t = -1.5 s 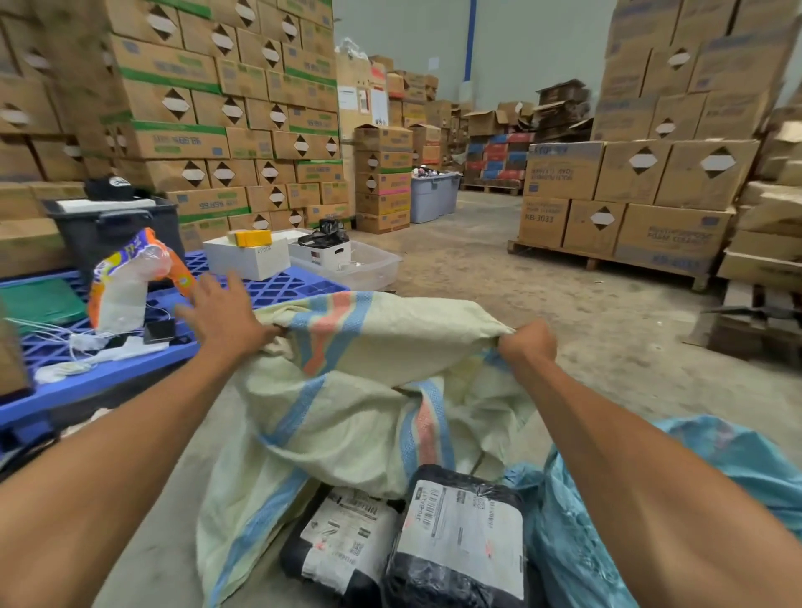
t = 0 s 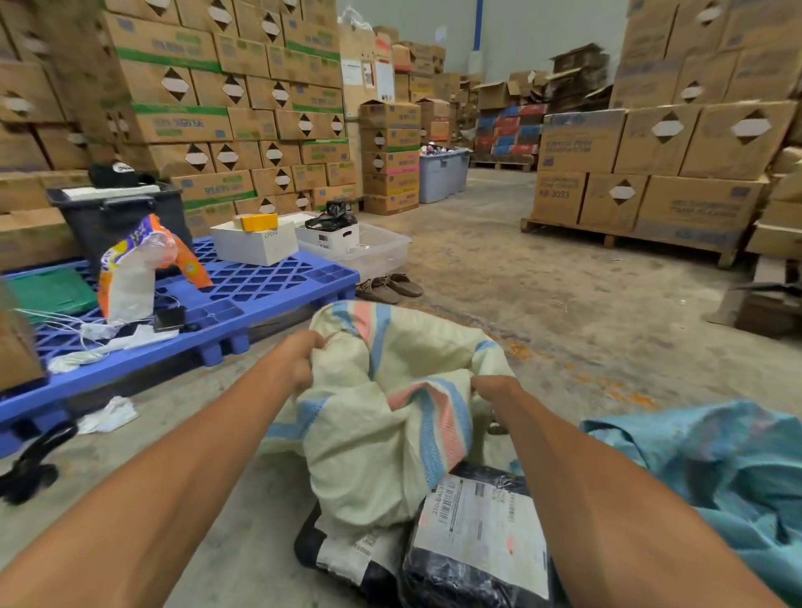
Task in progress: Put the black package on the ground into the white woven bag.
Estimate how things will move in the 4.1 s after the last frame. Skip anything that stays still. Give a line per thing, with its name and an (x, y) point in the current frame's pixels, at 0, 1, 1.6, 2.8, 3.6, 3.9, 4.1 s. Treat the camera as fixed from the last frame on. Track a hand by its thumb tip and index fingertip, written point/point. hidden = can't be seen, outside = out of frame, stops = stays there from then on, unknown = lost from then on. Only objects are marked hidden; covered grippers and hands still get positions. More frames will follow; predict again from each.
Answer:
white woven bag with blue and pink stripes: (388, 407) (414, 361) (424, 356) (411, 361) (419, 380) (427, 403) (433, 403)
left hand: (327, 350)/(336, 349) (322, 311)/(244, 290) (312, 318)/(302, 328) (289, 378)/(294, 367) (330, 317)/(313, 331) (343, 353)/(343, 365) (343, 343)/(340, 362)
right hand: (458, 397)/(485, 396) (540, 324)/(537, 324) (532, 317)/(516, 336) (533, 351)/(525, 352) (511, 353)/(571, 310) (486, 363)/(515, 319) (503, 318)/(503, 351)

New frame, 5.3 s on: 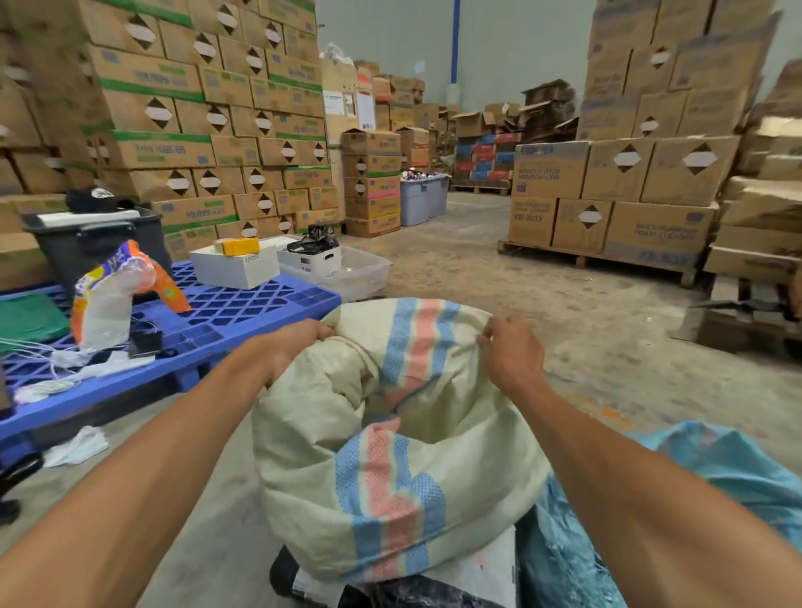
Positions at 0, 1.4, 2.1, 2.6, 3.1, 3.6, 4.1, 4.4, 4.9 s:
white woven bag with blue and pink stripes: (399, 432) (376, 416) (400, 380) (374, 380) (363, 382) (370, 369) (366, 392) (351, 410) (363, 409)
left hand: (330, 343)/(338, 354) (310, 331)/(310, 348) (361, 397)/(343, 476) (306, 377)/(305, 385) (258, 374)/(259, 394) (270, 334)/(284, 348) (327, 331)/(335, 348) (255, 364)/(241, 383) (281, 395)/(282, 419)
right hand: (482, 336)/(488, 329) (434, 415)/(469, 423) (482, 359)/(461, 353) (433, 347)/(454, 362) (462, 422)/(459, 428) (483, 407)/(482, 434) (429, 373)/(433, 344) (472, 348)/(469, 335) (386, 402)/(379, 381)

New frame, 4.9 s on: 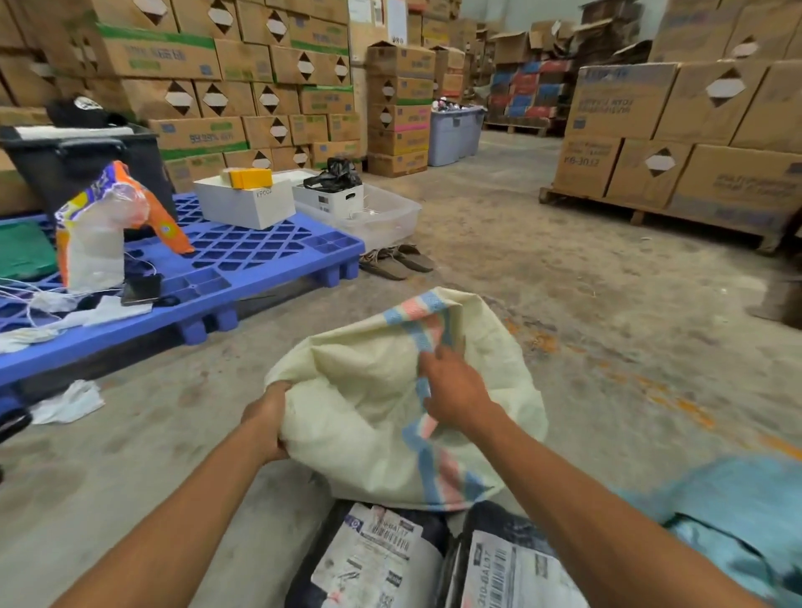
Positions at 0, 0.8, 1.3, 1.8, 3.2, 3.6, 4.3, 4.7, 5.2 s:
white woven bag with blue and pink stripes: (407, 401) (394, 412) (385, 399) (404, 397) (405, 413) stops
flat black package with printed label: (372, 559) (372, 559) (372, 559) (372, 559) (372, 556) (362, 527) (367, 376) (367, 387) (364, 416)
large black package with white label: (514, 564) hidden hidden hidden outside outside (485, 374) (475, 384) (481, 414)
left hand: (300, 374)/(301, 400) (313, 427)/(323, 376) (408, 478)/(384, 403) (352, 413)/(358, 362) (400, 558)/(344, 546) (387, 532)/(355, 517) (371, 351)/(365, 360) (361, 371)/(350, 383) (355, 412)/(323, 401)
right hand: (433, 389)/(424, 362) (502, 388)/(479, 358) (435, 351)/(452, 336) (495, 399)/(496, 357) outside/(527, 556) (531, 550)/(548, 569) (491, 354)/(496, 371) (479, 364)/(488, 372) (492, 396)/(499, 388)

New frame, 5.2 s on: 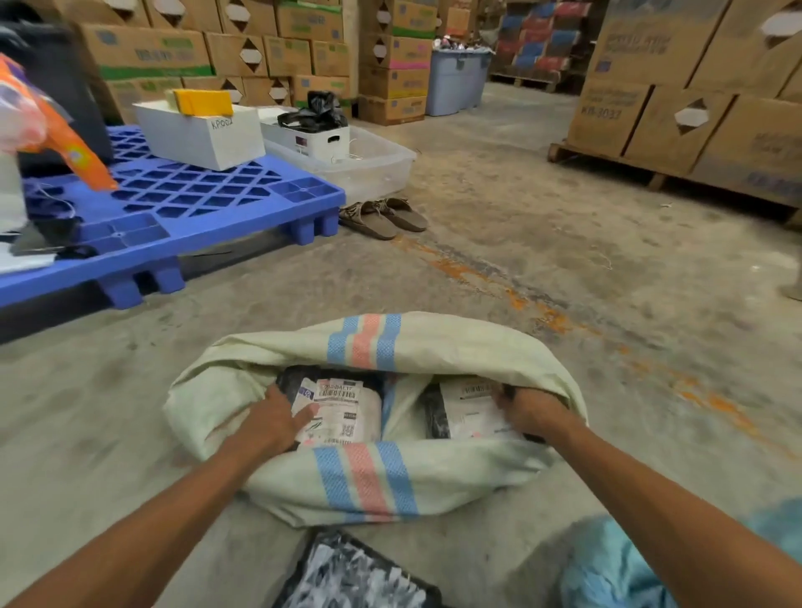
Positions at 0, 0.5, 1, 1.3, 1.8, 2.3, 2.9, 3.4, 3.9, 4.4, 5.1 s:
flat black package with printed label: (331, 407) (328, 434) stops
large black package with white label: (479, 409) (484, 426) stops
mottled black and white package: (351, 577) (351, 577) (344, 576) (339, 577) (328, 606) (286, 431) (356, 343) (342, 371) (342, 386) (346, 368) (335, 369)
large black package with white label: outside outside outside outside outside (572, 556) (464, 352) (458, 384) (463, 354) (480, 368) (461, 413)
left hand: (317, 406)/(277, 389) (324, 502)/(298, 492) outside outside/(265, 605) outside (277, 421)/(280, 449) (350, 315)/(350, 335) (334, 344)/(325, 370) (341, 356)/(318, 385) (332, 344)/(326, 362) (309, 418)/(298, 393)
right hand: (494, 390)/(503, 378) (459, 529)/(476, 453) outside outside outside (539, 433)/(547, 492) (482, 327)/(483, 345) (467, 345)/(469, 358) (487, 339)/(478, 351) (496, 346)/(492, 360) (444, 414)/(478, 382)

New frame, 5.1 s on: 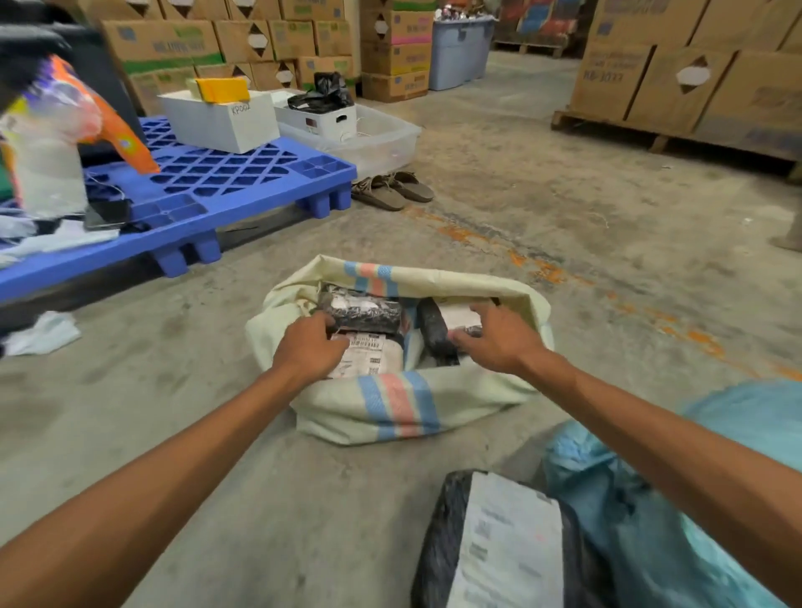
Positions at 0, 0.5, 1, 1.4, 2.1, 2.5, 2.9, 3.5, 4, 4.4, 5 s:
black package with shipping label: (501, 545) (500, 592) (498, 591) (513, 586) (462, 324) (445, 289) (445, 302) (442, 308) stops
black package with shipping label: hidden hidden hidden (492, 526) (492, 526) (492, 526) (492, 526) (492, 526) (481, 513) (492, 554) (489, 311)
black cylindrical package: hidden outside outside (285, 579) (339, 335) (362, 346) (361, 347) (368, 350) stops
black cylindrical package: outside outside outside outside outside outside outside outside outside outside (331, 305)
left hand: (344, 336)/(334, 320) outside outside (345, 552)/(306, 534) (374, 295)/(346, 307) (393, 309)/(359, 316) (383, 304)/(347, 324) (434, 444)/(408, 409) outside outside (361, 301)/(319, 267)
right hand: (449, 329)/(476, 309) outside/(494, 467) (482, 594)/(514, 500) (501, 553)/(515, 509) (468, 295)/(482, 308) (461, 262)/(474, 279) (456, 284)/(473, 294) (464, 431)/(478, 388) (474, 581)/(496, 477) (477, 593)/(509, 542) (503, 270)/(519, 298)

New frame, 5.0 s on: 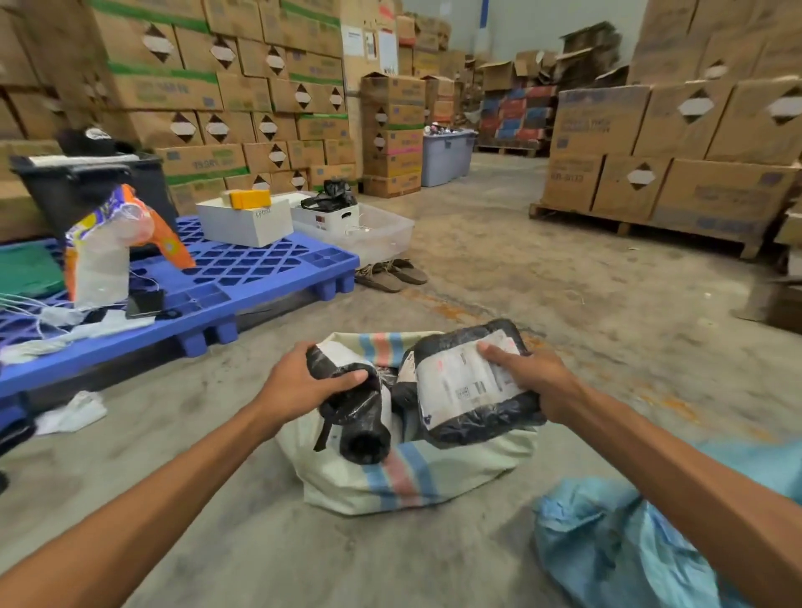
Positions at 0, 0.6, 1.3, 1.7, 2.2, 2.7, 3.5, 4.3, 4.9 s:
black package with shipping label: (476, 382) (405, 362) (390, 361) (397, 351) stops
black cylindrical package: (341, 380) (321, 411) (327, 418) stops
small mottled black package: outside outside outside outside outside outside (355, 349) (346, 370) (334, 368)
small square black package: outside outside outside outside outside outside (422, 414) (410, 424) (421, 418)
left hand: (366, 376)/(332, 349) (337, 423)/(343, 374) (344, 440)/(331, 384) (356, 429)/(359, 384) outside outside (360, 387)/(343, 337) (341, 385)/(340, 341) (302, 412)/(298, 422)
right hand: (477, 349)/(494, 371) (411, 332)/(412, 345) (406, 346)/(420, 332) (418, 376)/(426, 343) outside outside (415, 443)/(428, 387) (410, 451)/(394, 405) (502, 420)/(528, 426)

